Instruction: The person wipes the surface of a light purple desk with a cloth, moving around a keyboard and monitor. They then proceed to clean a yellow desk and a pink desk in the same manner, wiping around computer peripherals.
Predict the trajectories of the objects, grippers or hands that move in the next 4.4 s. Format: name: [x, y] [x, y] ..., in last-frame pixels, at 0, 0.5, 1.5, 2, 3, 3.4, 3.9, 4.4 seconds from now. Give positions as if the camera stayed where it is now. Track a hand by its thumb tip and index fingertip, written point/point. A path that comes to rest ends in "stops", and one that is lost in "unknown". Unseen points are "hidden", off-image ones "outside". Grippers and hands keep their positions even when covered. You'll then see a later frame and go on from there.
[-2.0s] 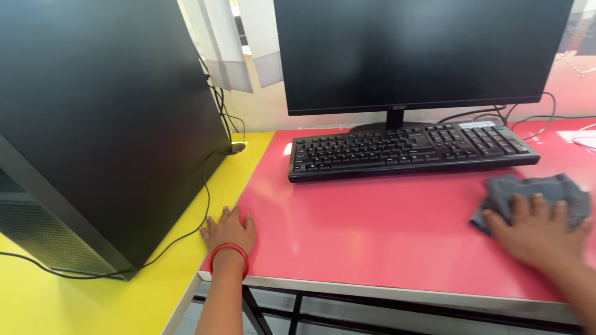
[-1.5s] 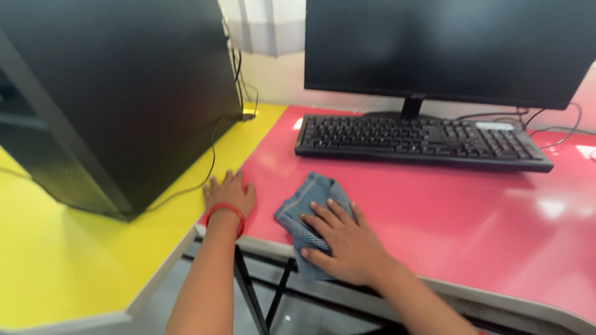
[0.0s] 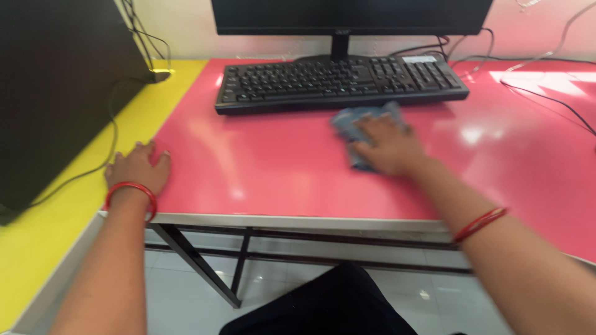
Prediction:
blue-grey cloth: [370, 133] [425, 108] [267, 155] [462, 126] [432, 133] [402, 140] [312, 184] [533, 143]
left hand: [167, 155]/[152, 141] [169, 144]/[153, 133] [178, 155]/[164, 145] [182, 157]/[166, 141] [164, 156]/[154, 140] [162, 158]/[151, 142] [166, 159]/[154, 141] [169, 158]/[158, 142]
right hand: [356, 149]/[358, 120] [396, 120]/[415, 99] [259, 179]/[255, 148] [424, 132]/[445, 112] [414, 150]/[421, 124] [374, 159]/[386, 132] [305, 215]/[296, 173] [500, 170]/[495, 154]

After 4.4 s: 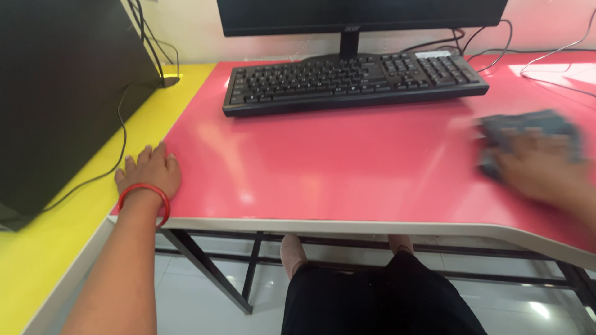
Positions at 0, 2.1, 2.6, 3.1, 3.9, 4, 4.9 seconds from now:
blue-grey cloth: [527, 140] outside outside [552, 90] outside outside outside
black wired mouse: hidden outside [523, 166] [533, 160] stops
left hand: [172, 158]/[162, 143] [409, 159]/[374, 133] [528, 151]/[495, 120] [512, 135]/[465, 122] [487, 134]/[463, 131] [482, 135]/[461, 135] [472, 156]/[452, 132]
right hand: [495, 167]/[490, 152] outside outside [528, 103]/[535, 90] outside [586, 105]/[595, 93] [572, 123]/[595, 109]

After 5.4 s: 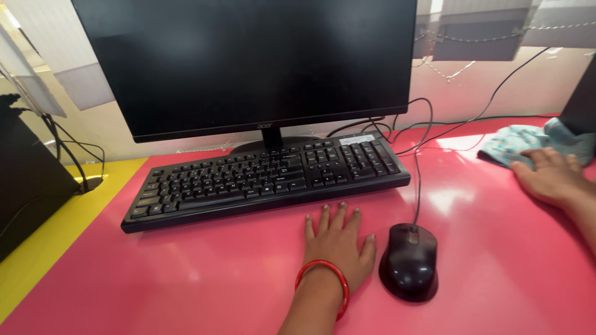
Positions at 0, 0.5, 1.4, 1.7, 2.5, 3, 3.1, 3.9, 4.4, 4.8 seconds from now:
blue-grey cloth: [533, 146] [421, 165] [434, 190] [531, 173] [445, 169] [531, 158] [472, 153] [470, 155] [499, 185] [469, 204]
left hand: [370, 239]/[354, 208] [368, 237]/[352, 207] [364, 233]/[347, 204] [359, 232]/[344, 205] [341, 216]/[333, 175] [356, 232]/[346, 202] [356, 232]/[345, 201] [361, 232]/[330, 200] [329, 239]/[299, 201] [309, 245]/[281, 209]
right hand: [496, 162]/[503, 148] [432, 194]/[424, 180] [444, 218]/[458, 206] [528, 191]/[560, 192] [448, 196]/[444, 176] [504, 173]/[514, 159] [464, 178]/[468, 158] [463, 185]/[466, 163] [496, 212]/[496, 188] [468, 242]/[467, 211]

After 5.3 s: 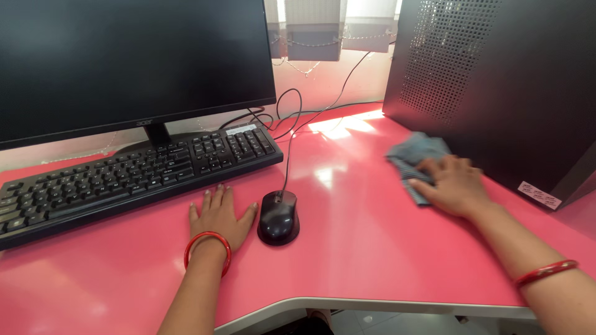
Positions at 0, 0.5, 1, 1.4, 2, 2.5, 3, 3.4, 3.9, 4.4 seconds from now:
blue-grey cloth: [420, 163] [322, 191] [368, 149] [321, 145] [345, 165] [397, 177] [328, 203] [461, 202] [324, 234] [429, 172]
left hand: [254, 206]/[226, 185] [244, 209]/[218, 188] [252, 205]/[227, 185] [255, 209]/[231, 185] [250, 203]/[226, 182] [245, 199]/[220, 179] [243, 199]/[220, 179] [245, 197]/[222, 177] [244, 202]/[221, 182] [244, 205]/[219, 186]
right hand: [412, 187]/[420, 168] [326, 221]/[315, 192] [354, 162]/[358, 142] [315, 158]/[312, 142] [330, 182]/[335, 161] [394, 196]/[389, 171] [327, 232]/[329, 199] [452, 226]/[453, 195] [322, 260]/[321, 221] [406, 184]/[420, 163]

